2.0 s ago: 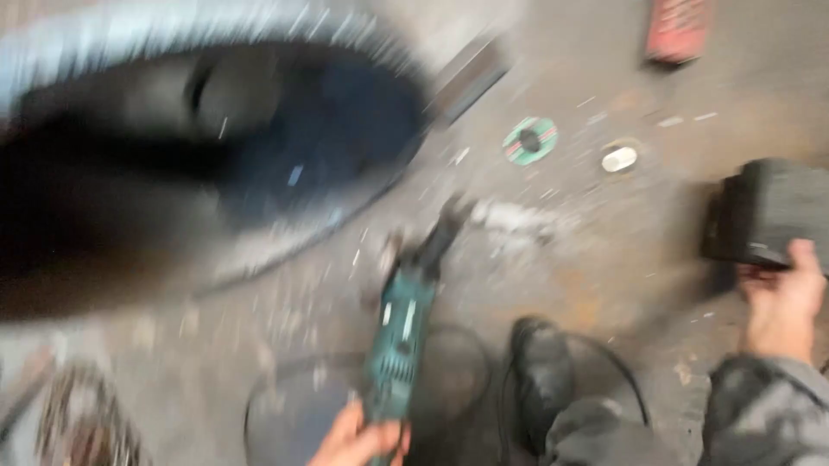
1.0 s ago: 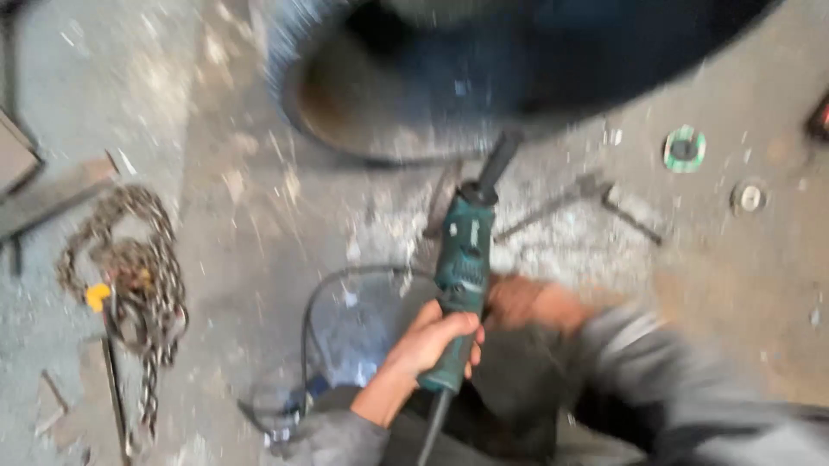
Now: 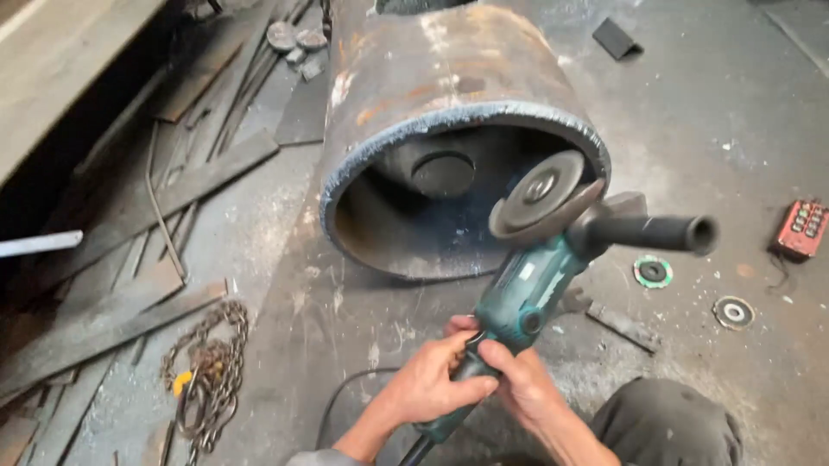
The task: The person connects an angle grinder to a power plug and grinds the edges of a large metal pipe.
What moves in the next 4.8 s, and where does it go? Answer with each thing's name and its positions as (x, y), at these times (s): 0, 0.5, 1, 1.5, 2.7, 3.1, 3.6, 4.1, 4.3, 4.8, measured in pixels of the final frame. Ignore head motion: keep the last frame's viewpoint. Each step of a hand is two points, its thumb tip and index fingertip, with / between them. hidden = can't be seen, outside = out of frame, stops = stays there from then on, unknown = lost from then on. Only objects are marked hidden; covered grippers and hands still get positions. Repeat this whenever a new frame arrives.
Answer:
teal angle grinder: (528, 291) (553, 180) (491, 224) (512, 199) (558, 191) (588, 215) (574, 229) (545, 283) (553, 312) (568, 329)
left hand: (491, 387)/(492, 349) (484, 347)/(467, 302) (366, 327)/(380, 318) (280, 362)/(307, 350) (474, 231)/(453, 210) (500, 211)/(485, 205) (495, 217)/(483, 221) (502, 323)/(495, 328) (505, 344)/(500, 346) (515, 365)/(510, 369)
right hand: (491, 350)/(470, 330) (502, 246)/(497, 220) (481, 283)/(482, 252) (458, 262)/(449, 248) (599, 243)/(629, 182) (643, 282)/(676, 225) (630, 300)/(673, 242) (623, 280)/(628, 244) outside outside

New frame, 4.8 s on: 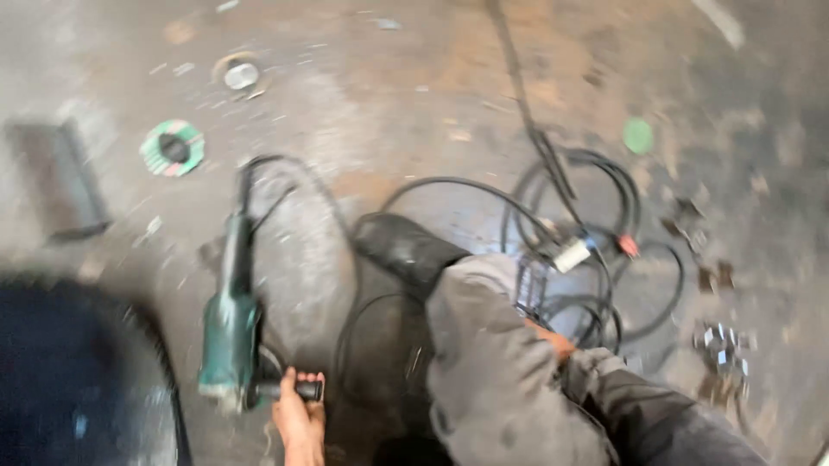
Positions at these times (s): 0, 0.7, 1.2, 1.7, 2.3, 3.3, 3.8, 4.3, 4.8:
teal angle grinder: (232, 330) (237, 331) (264, 345) stops
white socket block with blue end: (571, 254) (571, 254) (602, 234) (616, 219) (620, 229) (620, 229) (620, 229) (626, 242) (630, 243)
black extension cable: (583, 214) (592, 233) (602, 212) (601, 209) (578, 180) (550, 82) (619, 221) (614, 235) (613, 238)
left hand: (289, 369)/(294, 374) (280, 375)/(293, 375) (296, 310)/(262, 318) (330, 314)/(310, 313) (391, 314)/(384, 316) (348, 307)/(347, 315) (489, 345)/(492, 358) (491, 332)/(495, 347) (491, 330)/(495, 347)
right hand: (515, 340)/(502, 330) (613, 265)/(620, 267) (586, 239)/(583, 230) (582, 238)/(603, 204) (588, 171)/(586, 161) (536, 176)/(539, 170) (617, 235)/(630, 225) (607, 253)/(613, 249) (603, 261)/(606, 249)

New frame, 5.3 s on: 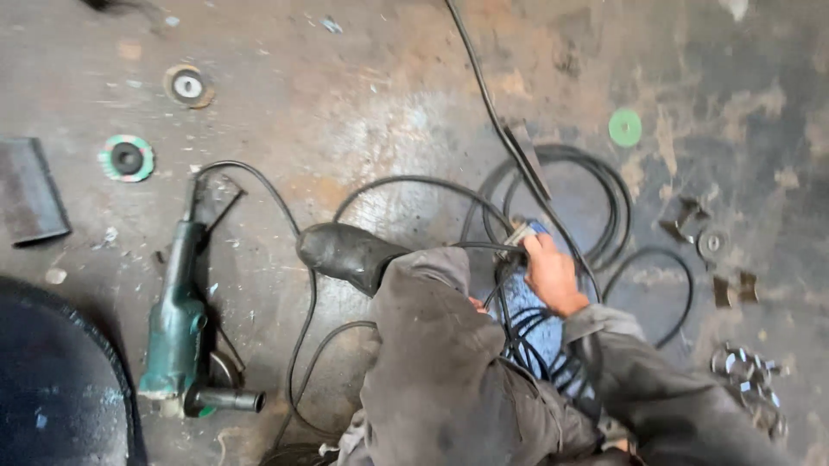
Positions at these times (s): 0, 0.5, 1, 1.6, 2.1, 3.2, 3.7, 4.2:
teal angle grinder: (176, 330) (120, 372) (182, 372) outside outside outside outside (244, 318)
white socket block with blue end: (521, 237) hidden hidden hidden hidden hidden hidden (568, 254)
left hand: (438, 311)/(446, 330) (238, 366)/(265, 376) (262, 387)/(264, 388) outside outside outside outside (236, 375)/(232, 381)
right hand: (535, 254)/(528, 235) (368, 129)/(365, 103) (242, 294)/(187, 302) (29, 249)/outside outside unknown

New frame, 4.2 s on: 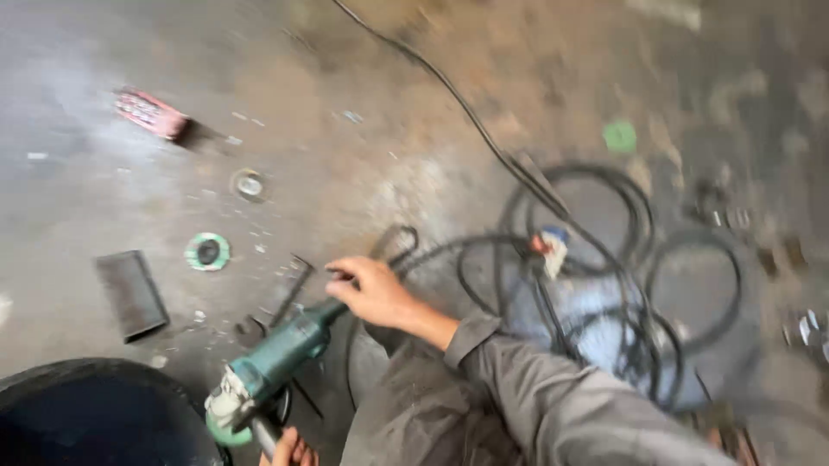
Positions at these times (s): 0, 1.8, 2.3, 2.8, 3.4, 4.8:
teal angle grinder: (282, 353) (323, 316) (325, 319) (331, 331) (305, 369) (325, 390)
blue socket box with orange plug: hidden (603, 304) (591, 299) (463, 248) (422, 286) hidden
black extension cable: (602, 252) hidden (601, 235) (563, 211) (511, 227) (489, 183)
left hand: (292, 421)/(290, 427) (339, 394)/(334, 385) (337, 381)/(342, 391) (353, 385)/(357, 394) (410, 297)/(380, 292) (371, 417)/(381, 426)

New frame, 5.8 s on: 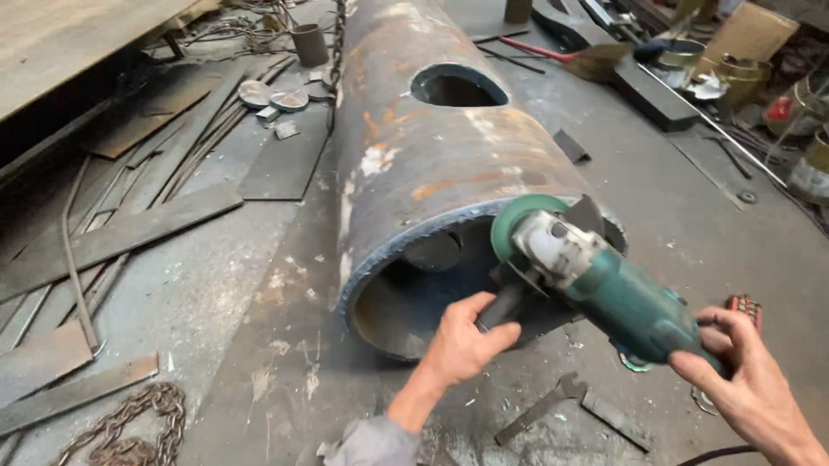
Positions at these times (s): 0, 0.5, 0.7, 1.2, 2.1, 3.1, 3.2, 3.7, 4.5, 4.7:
teal angle grinder: (622, 300) (574, 272) (550, 274) (551, 275) (489, 287) (518, 274) (496, 275) (509, 265) (533, 266) (517, 273)
left hand: (515, 328)/(505, 317) (479, 300)/(466, 286) (472, 291)/(462, 283) (463, 294)/(454, 289) (438, 314)/(435, 309) (450, 301)/(443, 299) (440, 304)/(435, 296) (436, 303)/(429, 296) (453, 304)/(446, 300) (447, 302)/(442, 299)
right hand: (677, 356)/(698, 319) (632, 327)/(658, 267) (626, 342)/(652, 277) (600, 323)/(619, 256) (566, 340)/(567, 273) (573, 330)/(581, 259) (576, 328)/(580, 257) (559, 314)/(566, 252) (590, 306)/(601, 243) (598, 325)/(605, 260)

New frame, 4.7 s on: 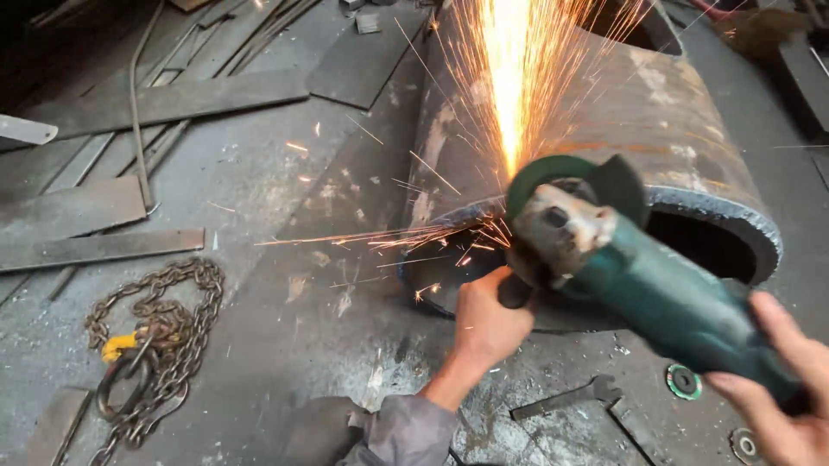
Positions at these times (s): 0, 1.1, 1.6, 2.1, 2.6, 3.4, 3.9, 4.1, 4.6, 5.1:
teal angle grinder: (648, 291) (640, 291) (615, 306) (626, 299) (641, 300) (588, 306) (615, 302) (601, 312) (619, 306) (629, 305)
left hand: (539, 291)/(531, 285) (523, 293)/(516, 285) (517, 302)/(509, 294) (518, 298)/(514, 290) (515, 299)/(509, 291) (504, 302)/(497, 293) (512, 309)/(505, 305) (509, 308)/(503, 301) (513, 306)/(508, 299) (520, 311)/(515, 301)
right hand: (716, 390)/(765, 317) (682, 379)/(732, 304) (679, 393)/(719, 319) (674, 376)/(715, 307) (666, 384)/(723, 314) (654, 391)/(691, 317) (661, 390)/(701, 319) (661, 394)/(698, 323) (665, 386)/(703, 319) (664, 386)/(700, 318)

